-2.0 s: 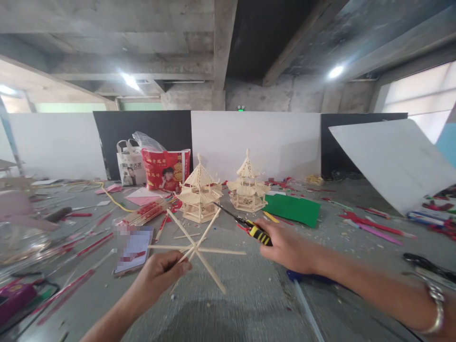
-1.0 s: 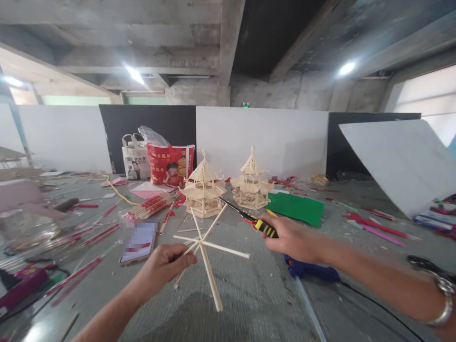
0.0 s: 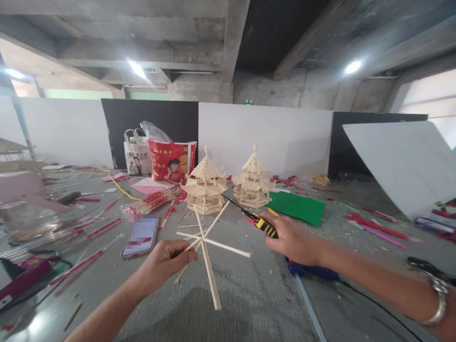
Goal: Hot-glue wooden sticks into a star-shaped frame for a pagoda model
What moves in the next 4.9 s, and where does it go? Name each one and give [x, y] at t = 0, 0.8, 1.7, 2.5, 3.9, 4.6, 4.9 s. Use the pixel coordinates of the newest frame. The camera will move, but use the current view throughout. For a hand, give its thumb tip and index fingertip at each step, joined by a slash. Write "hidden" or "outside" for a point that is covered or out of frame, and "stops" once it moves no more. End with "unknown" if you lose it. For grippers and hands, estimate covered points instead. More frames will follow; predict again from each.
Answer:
six-spoke wooden stick star frame: [203, 238] [212, 251] [226, 257] stops
yellow and black snips: [256, 220] [268, 216] [251, 226] stops
short wooden stick: [191, 246] hidden hidden [215, 261] [213, 279] [231, 247] [230, 246]
left hand: [198, 251]/[190, 265] [202, 262]/[188, 267] [215, 247]/[212, 260] [224, 261]/[215, 268] [220, 274]/[216, 275] [235, 240]/[230, 243] [235, 242]/[230, 246]
right hand: [266, 236]/[258, 230] [269, 229]/[274, 227] [246, 230]/[249, 217] [300, 287]/[290, 269] [294, 287]/[286, 282] [297, 287]/[283, 289] [297, 289]/[282, 285]

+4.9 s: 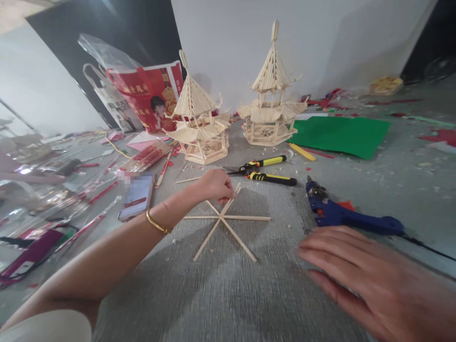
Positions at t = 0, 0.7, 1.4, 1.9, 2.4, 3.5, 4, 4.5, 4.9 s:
six-spoke wooden stick star frame: [221, 218] [221, 218] [221, 218] [221, 218] [221, 218] [228, 222] [229, 226] stops
short wooden stick: [229, 200] [230, 201] [221, 207] [214, 211] hidden [197, 237] [203, 226] stops
left hand: [235, 196]/[229, 200] [236, 198]/[229, 202] [216, 191]/[216, 195] [209, 200]/[203, 205] [207, 194]/[207, 198] [200, 235]/[203, 236] [202, 217]/[205, 223] [201, 222]/[206, 227] [204, 223]/[209, 228]
right hand: [323, 268]/[296, 259] [321, 264]/[300, 258] [321, 271]/[300, 260] [316, 269]/[296, 256] [314, 270]/[298, 260] [266, 232]/[267, 236] [283, 237]/[287, 236] [296, 257]/[292, 247] [298, 251]/[294, 246]

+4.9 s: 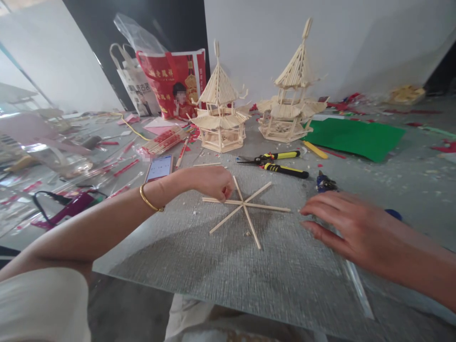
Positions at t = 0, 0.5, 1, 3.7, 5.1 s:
blue hot glue gun: [328, 185] [328, 185] [328, 185] [283, 203] [267, 201]
short wooden stick: [222, 200] [222, 201] [222, 201] [200, 196] [204, 197]
left hand: [221, 199]/[225, 203] [221, 200]/[225, 203] [221, 199]/[224, 204] [201, 195]/[203, 195] [202, 195]/[204, 196]
right hand: [309, 220]/[303, 219] [308, 222]/[304, 218] [308, 221]/[304, 217] [282, 217]/[289, 225] [257, 214]/[266, 215]

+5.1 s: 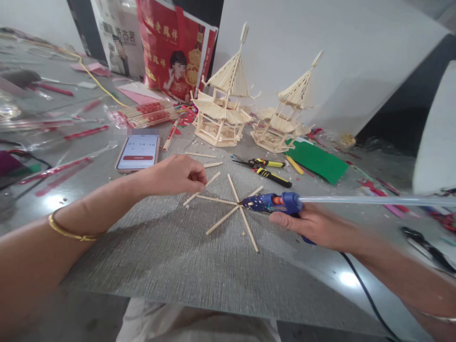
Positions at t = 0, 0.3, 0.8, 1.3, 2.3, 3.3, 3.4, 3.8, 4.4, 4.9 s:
blue hot glue gun: [276, 203] [275, 203] [270, 202] [264, 199] [236, 191] [322, 204] [320, 206] [317, 212] [325, 200] [328, 199]
short wooden stick: [202, 189] [203, 189] [202, 188] [202, 187] [197, 179] [210, 179] [220, 181] [224, 194] [259, 182] [264, 183]
left hand: [201, 187]/[201, 188] [201, 187]/[201, 188] [202, 187]/[201, 188] [201, 187]/[201, 188] [197, 179]/[198, 179] [210, 180]/[211, 181] [219, 180]/[222, 183] [223, 191]/[229, 199] [268, 181]/[258, 181] [275, 179]/[264, 180]
right hand: [268, 215]/[264, 217] [267, 216]/[262, 215] [263, 217]/[254, 209] [257, 214]/[246, 209] [228, 206]/[229, 208] [306, 214]/[309, 224] unknown

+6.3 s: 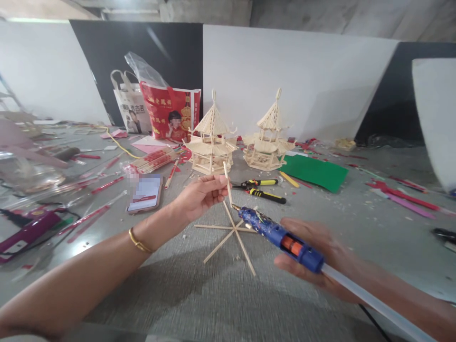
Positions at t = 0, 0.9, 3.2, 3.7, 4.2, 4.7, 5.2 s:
blue hot glue gun: [282, 239] [315, 217] [324, 217] [321, 222] stops
short wooden stick: [228, 184] [220, 210] [216, 214] hidden hidden hidden hidden
left hand: [229, 180]/[226, 184] [220, 209]/[221, 210] [217, 210]/[220, 213] [215, 218]/[217, 227] [217, 219]/[219, 228] stops
right hand: [275, 258]/[283, 253] [312, 227]/[323, 220] [321, 223]/[329, 221] unknown

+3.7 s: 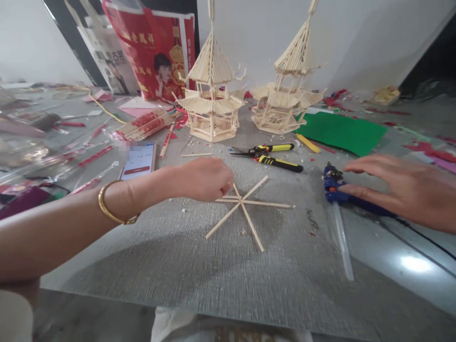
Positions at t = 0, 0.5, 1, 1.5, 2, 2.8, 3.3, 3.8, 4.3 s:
left hand: [214, 191]/[216, 201] [217, 192]/[219, 201] [217, 193]/[219, 201] [218, 194]/[220, 202] [217, 194]/[220, 202] [198, 192]/[204, 194] [200, 197]/[202, 198] [202, 197]/[202, 199] [203, 205]/[202, 209]

